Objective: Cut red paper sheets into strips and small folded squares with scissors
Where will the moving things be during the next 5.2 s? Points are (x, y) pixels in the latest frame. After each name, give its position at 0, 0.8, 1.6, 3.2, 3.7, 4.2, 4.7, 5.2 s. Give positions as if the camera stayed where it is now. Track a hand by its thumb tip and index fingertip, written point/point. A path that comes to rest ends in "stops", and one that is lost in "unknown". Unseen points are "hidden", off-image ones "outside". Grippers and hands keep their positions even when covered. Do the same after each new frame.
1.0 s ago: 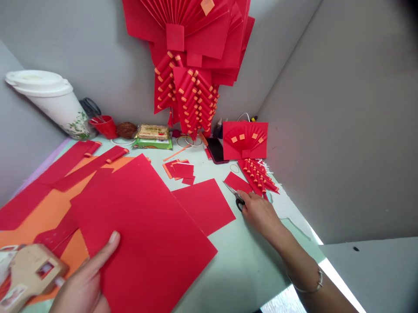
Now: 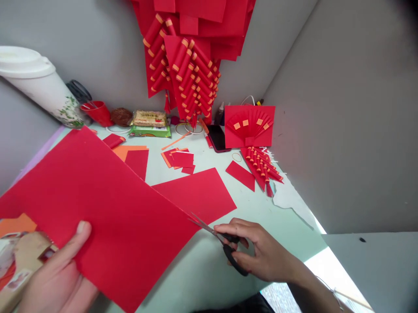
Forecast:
large red paper sheet: (103, 214) (96, 212) (96, 213) hidden hidden hidden (96, 213) (95, 212)
black-handled scissors: (222, 240) (220, 242) (218, 243) (213, 236) (212, 235) (222, 234) (221, 245) (221, 244)
right hand: (236, 257)/(211, 232) (233, 257)/(210, 235) (234, 261)/(209, 236) (228, 254)/(206, 231) (223, 247)/(204, 229) (228, 256)/(211, 224) (232, 261)/(213, 237) (232, 260)/(214, 236)

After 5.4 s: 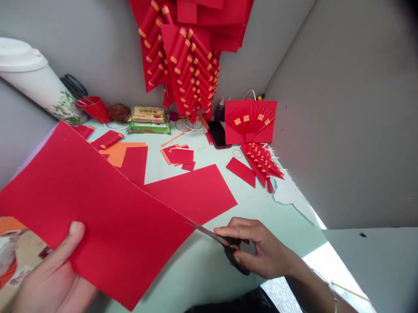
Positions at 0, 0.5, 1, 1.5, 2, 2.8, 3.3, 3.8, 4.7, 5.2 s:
large red paper sheet: (93, 210) (93, 209) (93, 209) (94, 209) (93, 209) (95, 209) (97, 209) (100, 211) (104, 214) (139, 220)
black-handled scissors: (221, 241) (222, 241) (222, 241) (222, 242) (222, 241) (219, 241) (218, 240) (217, 238) (219, 233) (211, 213)
left hand: (89, 227)/(84, 204) (89, 228)/(86, 204) (88, 228)/(87, 203) (86, 228)/(88, 203) (88, 229)/(88, 204) (89, 228)/(85, 203) (93, 228)/(88, 203) (97, 230)/(88, 204) (99, 227)/(94, 207) (133, 232)/(129, 211)
right hand: (232, 256)/(213, 232) (233, 258)/(213, 235) (234, 257)/(213, 235) (233, 258)/(213, 234) (232, 256)/(214, 234) (230, 257)/(211, 235) (229, 253)/(210, 236) (231, 256)/(210, 232) (227, 244)/(209, 226) (221, 221)/(211, 208)

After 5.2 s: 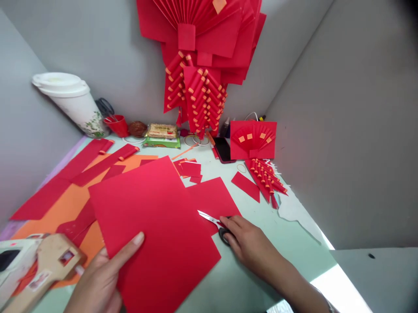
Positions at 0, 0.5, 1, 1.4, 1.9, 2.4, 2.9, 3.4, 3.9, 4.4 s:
large red paper sheet: (153, 228) (175, 238) (179, 241) (188, 209) (176, 226) (192, 184) (148, 210) (145, 218) (131, 212) (104, 210)
black-handled scissors: (219, 225) (221, 228) (223, 232) (224, 235) (224, 235) (224, 235) (223, 231) (223, 228) (222, 226) (223, 236)
left hand: (151, 238)/(144, 219) (154, 242)/(158, 223) (137, 240)/(142, 227) (147, 242)/(154, 236) unknown
right hand: (228, 234)/(218, 220) (197, 219)/(195, 221) (206, 221)/(207, 230) (221, 202)/(219, 205) (229, 208)/(228, 203) (236, 191)/(231, 186) (212, 216)/(206, 212) (203, 227)/(210, 231) (231, 232)/(221, 221) (226, 254)/(217, 224)

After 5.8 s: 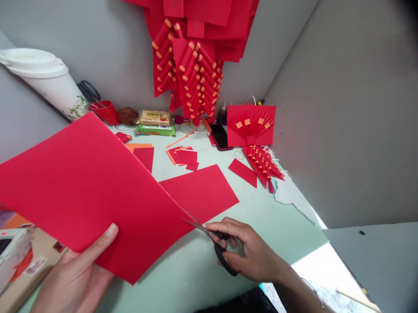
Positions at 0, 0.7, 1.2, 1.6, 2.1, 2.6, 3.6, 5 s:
left hand: (123, 223)/(103, 200) (123, 226)/(103, 200) (128, 227)/(108, 202) (126, 227)/(106, 203) (128, 229)/(103, 201) (126, 228)/(102, 200) (129, 229)/(104, 201) (133, 228)/(110, 201)
right hand: (224, 259)/(204, 229) (225, 258)/(204, 229) (224, 256)/(204, 230) (223, 257)/(203, 231) (219, 254)/(202, 231) (220, 254)/(202, 230) (220, 252)/(201, 228) (218, 249)/(200, 227)

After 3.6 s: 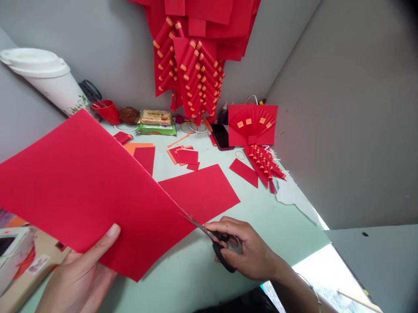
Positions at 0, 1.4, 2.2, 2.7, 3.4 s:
right hand: (221, 253)/(202, 229) (219, 249)/(201, 227) (216, 246)/(201, 225) (218, 247)/(201, 223) (220, 243)/(201, 222)

